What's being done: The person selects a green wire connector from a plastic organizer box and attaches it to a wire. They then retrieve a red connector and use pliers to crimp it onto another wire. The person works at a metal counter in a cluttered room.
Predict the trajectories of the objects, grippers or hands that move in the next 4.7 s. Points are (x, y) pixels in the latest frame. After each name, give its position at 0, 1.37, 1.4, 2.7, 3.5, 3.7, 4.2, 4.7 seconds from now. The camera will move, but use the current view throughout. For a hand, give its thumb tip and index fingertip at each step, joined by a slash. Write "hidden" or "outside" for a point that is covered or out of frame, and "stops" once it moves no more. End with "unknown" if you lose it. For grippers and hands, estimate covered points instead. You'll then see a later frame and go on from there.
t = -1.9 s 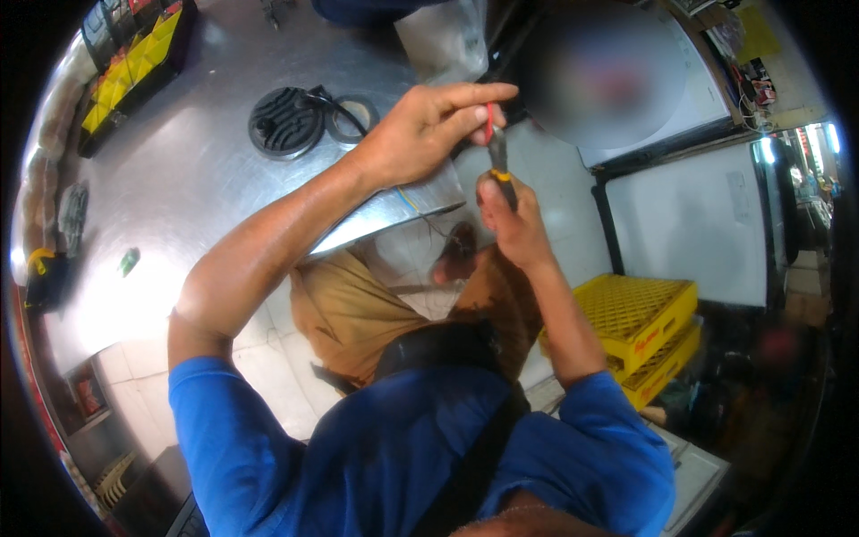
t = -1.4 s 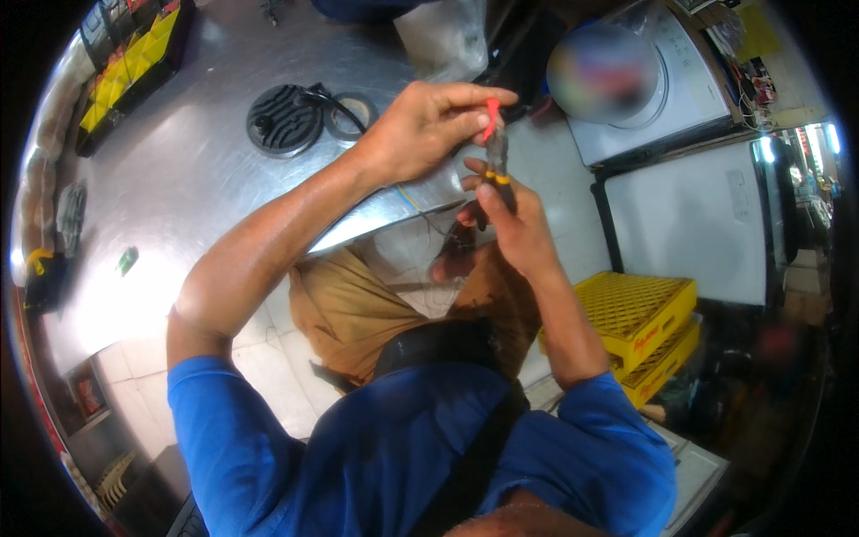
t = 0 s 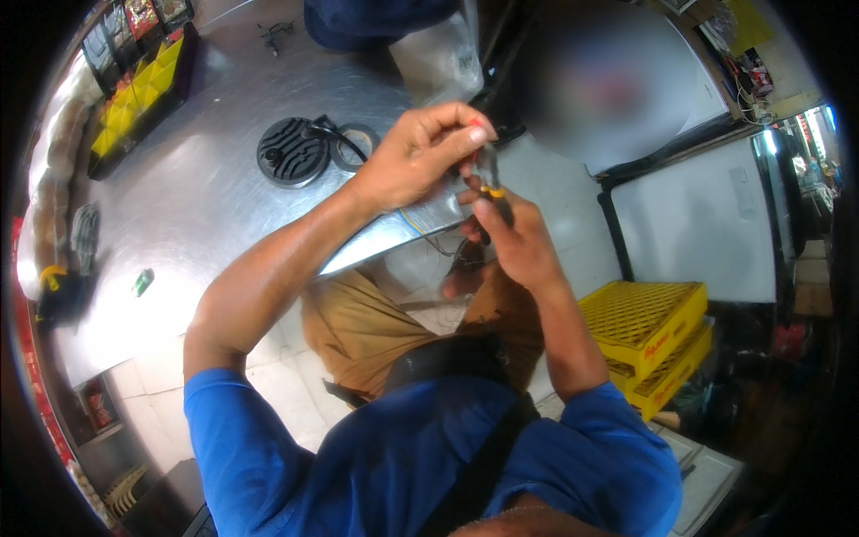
red heat-shrink sleeve connector: (479, 132) (487, 148) (488, 147) (489, 148) (489, 148) (492, 155) stops
black and yellow pliers: (493, 189) (494, 195) (495, 195) (504, 191) (502, 197) (503, 196) (506, 194) (508, 204)
left hand: (481, 131)/(493, 142) (488, 135)/(505, 149) (488, 136)/(505, 149) (487, 140)/(499, 138) (490, 142)/(496, 144) (490, 145)/(494, 147) (486, 153)/(488, 151) (482, 151)/(491, 153)
right hand: (479, 199)/(466, 197) (480, 200)/(464, 208) (481, 200)/(464, 203) (488, 192)/(475, 210) (488, 206)/(478, 202) (490, 202)/(481, 196) (490, 199)/(493, 207) (491, 202)/(486, 226)

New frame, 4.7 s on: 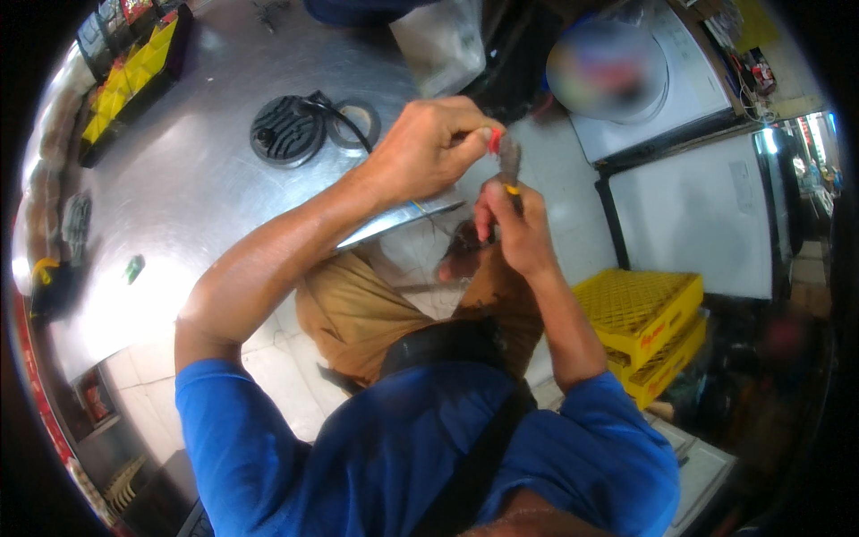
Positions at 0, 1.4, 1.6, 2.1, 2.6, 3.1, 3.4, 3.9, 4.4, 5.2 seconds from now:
red heat-shrink sleeve connector: (494, 140) (484, 136) (473, 125) (494, 123) (497, 114) (486, 115) (518, 121) (479, 148) (477, 179) (465, 120)
black and yellow pliers: (510, 184) (308, 61) stops
round black slotted device with cable: (290, 130) (290, 130) (290, 130) (290, 130) (290, 130) (290, 130) (290, 130) (303, 148) (428, 142) (287, 166)
left hand: (483, 130)/(492, 132) (477, 136)/(473, 126) (480, 132)/(475, 121) (480, 118)/(477, 119) (479, 106)/(480, 109) (476, 120)/(482, 102) (498, 121)/(498, 107) (374, 144)/(393, 113) (423, 147)/(434, 133) (412, 209)/(412, 192)
right hand: (492, 183)/(486, 207) (497, 143)/(484, 132) (488, 138)/(479, 126) (511, 112)/(490, 133) (524, 99)/(504, 131) (512, 101)/(490, 119) (522, 118)/(507, 121) (488, 143)/(491, 136) (486, 176)/(489, 173) (474, 117)/(474, 117)

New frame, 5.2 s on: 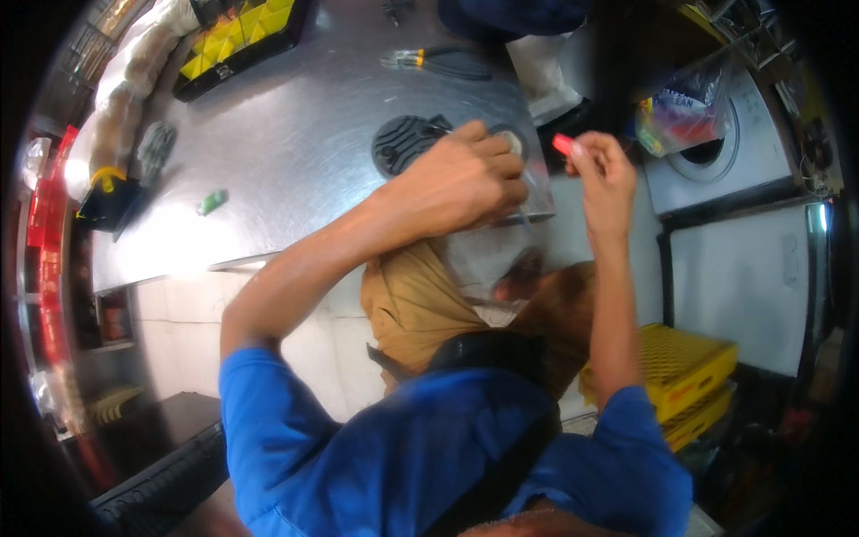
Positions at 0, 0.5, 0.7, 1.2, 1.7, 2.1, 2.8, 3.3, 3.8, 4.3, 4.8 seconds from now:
red heat-shrink sleeve connector: (565, 145) (489, 102) (515, 122) (514, 200) (514, 198) (517, 180) (505, 179) (476, 154) (426, 132) (443, 147) (436, 156)
round black slotted device with cable: (405, 144) (365, 144) (365, 144) (369, 146) (369, 148) (368, 149) (358, 136) (347, 144) stops
left hand: (509, 211)/(513, 196) (483, 193)/(489, 173) (481, 192)/(493, 173) (480, 199)/(491, 185) (487, 204)/(495, 189) (489, 193)/(490, 174) (492, 176)/(489, 146) (461, 171)/(460, 134) (414, 131)/(411, 111) (429, 147)/(422, 142) (431, 150)/(425, 138)
right hand: (573, 144)/(573, 144) (500, 97)/(501, 94) (530, 124)/(530, 116) (527, 203)/(536, 201) (524, 202)/(530, 201) (531, 189)/(534, 185) (519, 190)/(517, 179) (488, 160)/(486, 153) (450, 77)/(450, 52) (461, 106)/(462, 74) (458, 160)/(454, 148)

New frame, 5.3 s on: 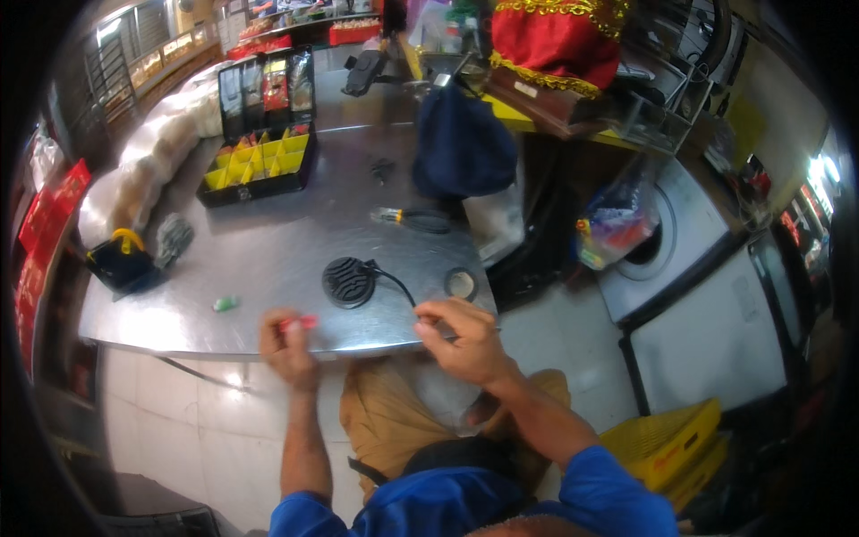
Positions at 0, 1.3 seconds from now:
red heat-shrink sleeve connector: (301, 324) (267, 313)
round black slotted device with cable: (352, 282) (373, 270)
left hand: (295, 320)/(298, 317) (269, 308)/(265, 310)
right hand: (420, 323)/(423, 306) (343, 337)/(347, 321)

